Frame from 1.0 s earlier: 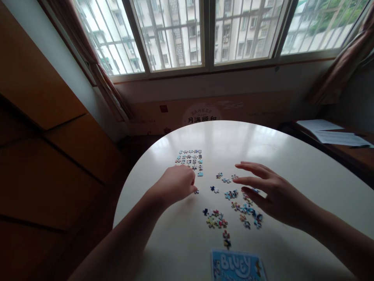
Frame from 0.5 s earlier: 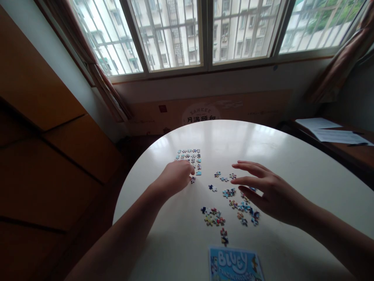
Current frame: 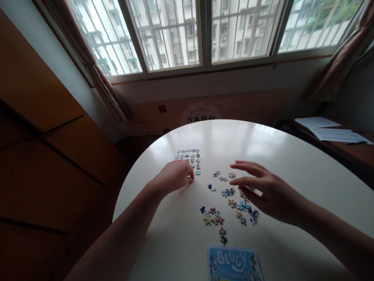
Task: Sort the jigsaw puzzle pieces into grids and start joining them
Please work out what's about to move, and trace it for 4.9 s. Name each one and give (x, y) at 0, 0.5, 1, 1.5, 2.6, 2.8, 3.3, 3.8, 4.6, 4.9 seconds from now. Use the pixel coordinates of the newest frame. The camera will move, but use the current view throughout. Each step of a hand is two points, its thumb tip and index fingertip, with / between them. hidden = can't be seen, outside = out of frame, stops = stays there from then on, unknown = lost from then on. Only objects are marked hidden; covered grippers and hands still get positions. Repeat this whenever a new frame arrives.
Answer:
left hand: (189, 180)/(195, 181) (189, 174)/(193, 175) (188, 167)/(189, 168) (192, 185)/(194, 186) (190, 188)/(196, 191) (188, 179)/(193, 184) (191, 187)/(194, 187) (188, 179)/(193, 179) (203, 169)/(207, 171) (211, 174)/(217, 174)
right hand: (243, 187)/(230, 186) (244, 186)/(232, 185) (248, 181)/(236, 180) (247, 182)/(235, 183) (246, 182)/(234, 183) (247, 181)/(237, 181) (246, 181)/(235, 182) (246, 181)/(235, 182) (256, 164)/(246, 161) (248, 171)/(236, 168)

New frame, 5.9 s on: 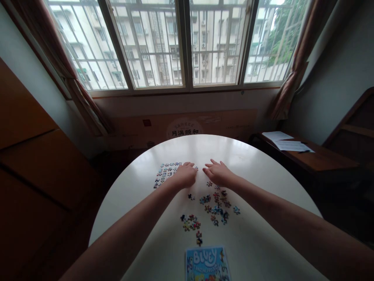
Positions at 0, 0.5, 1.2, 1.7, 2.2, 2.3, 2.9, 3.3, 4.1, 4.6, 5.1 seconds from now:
pale blue patterned puzzle piece: (196, 169) (200, 163) stops
pale lavender puzzle piece: (205, 169) (207, 162) (207, 161) stops
blue and beige puzzle piece: (209, 183) (209, 183) (209, 183) (209, 183) (209, 183) (209, 183) (209, 183) (209, 183) (209, 183) (216, 164) (212, 162)
left hand: (196, 175)/(198, 173) (198, 170)/(202, 171) (200, 167)/(202, 166) (199, 167)/(201, 167) (199, 166)/(201, 167) (199, 166)/(201, 167) (198, 167)/(202, 167) (198, 168)/(202, 167) (193, 160)/(201, 157) (183, 151)/(195, 153) (184, 185)/(190, 195)
right hand: (203, 170)/(203, 174) (212, 163)/(207, 163) (210, 164)/(205, 163) (211, 163)/(205, 163) (211, 165)/(205, 164) (211, 165)/(204, 164) (211, 166)/(202, 163) (210, 166)/(201, 163) (212, 185)/(211, 182) (219, 164)/(215, 166) (214, 162)/(212, 164)

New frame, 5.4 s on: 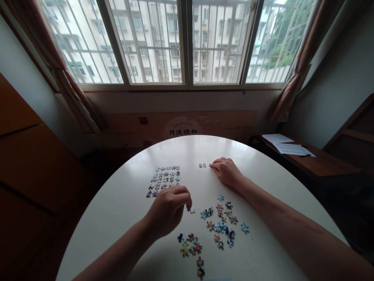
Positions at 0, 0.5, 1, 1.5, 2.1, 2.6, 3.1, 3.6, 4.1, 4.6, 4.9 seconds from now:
navy and white puzzle piece: (191, 210) (191, 210) (191, 210) (191, 209) (217, 165) (214, 165) stops
dark blue patterned puzzle piece: (210, 212) (210, 212) (210, 212) (210, 212) (210, 212) (210, 212) (210, 212) (210, 212) (217, 191) (222, 166) (222, 165)
left hand: (181, 198)/(188, 212) (182, 198)/(187, 212) (180, 199)/(187, 212) (170, 192)/(177, 202) (172, 193)/(178, 203) (172, 193)/(178, 203) (174, 196)/(180, 207) (174, 197)/(180, 207) stops
right hand: (214, 167)/(210, 169) (216, 166)/(210, 165) (217, 167)/(209, 164) (196, 204)/(189, 213) (223, 167)/(216, 166) (220, 167)/(213, 165) (214, 172)/(210, 173) (215, 219)/(211, 213) (218, 195)/(218, 193) (221, 165)/(224, 167) (225, 165)/(221, 165)

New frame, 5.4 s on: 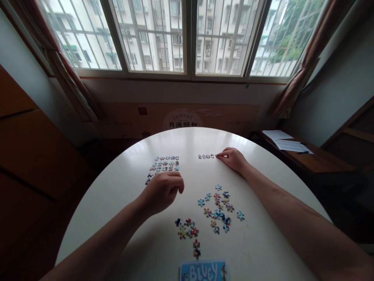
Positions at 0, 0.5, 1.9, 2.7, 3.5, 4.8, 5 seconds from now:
light blue and white puzzle piece: (219, 187) (219, 187) (201, 163) stops
dark multicolored puzzle piece: (226, 194) (226, 194) (226, 194) (226, 194) (226, 194) (225, 190) (220, 179)
right hand: (219, 157)/(216, 156) (219, 184)/(219, 180) (205, 166)/(201, 166) (206, 165)/(202, 165) (205, 164)/(201, 164) (230, 195)/(228, 190) (224, 180)/(221, 179)

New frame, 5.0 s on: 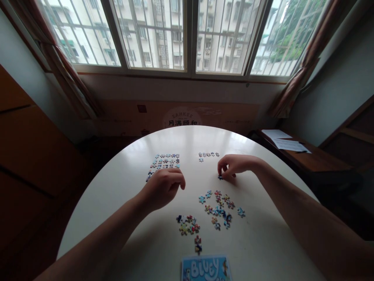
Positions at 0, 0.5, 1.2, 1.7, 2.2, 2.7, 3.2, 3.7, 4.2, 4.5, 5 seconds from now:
dark multicolored puzzle piece: (220, 176) (211, 165) (206, 159) stops
light blue puzzle piece: (209, 194) (209, 194) (209, 194) (209, 194) (209, 194) (208, 194) (215, 164) (211, 160) stops
right hand: (224, 178)/(221, 177) (214, 166)/(210, 167) (210, 161)/(207, 162) (210, 161)/(207, 161) (212, 165)/(210, 166) (210, 196)/(209, 200) (218, 165)/(213, 165) (212, 165)/(210, 161) stops

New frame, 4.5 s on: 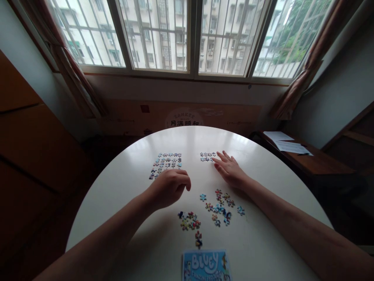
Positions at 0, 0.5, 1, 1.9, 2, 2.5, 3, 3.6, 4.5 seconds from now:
sky blue puzzle piece: (203, 197) (203, 197) (201, 194) (222, 162) (221, 162) (218, 160) stops
right hand: (214, 164)/(211, 160) (214, 165)/(211, 158) (206, 197)/(207, 202) (222, 165)/(222, 171) (222, 164)/(222, 170) (220, 164)/(217, 164) (219, 163)/(216, 161) (221, 163)/(218, 160) (226, 195)/(230, 193)

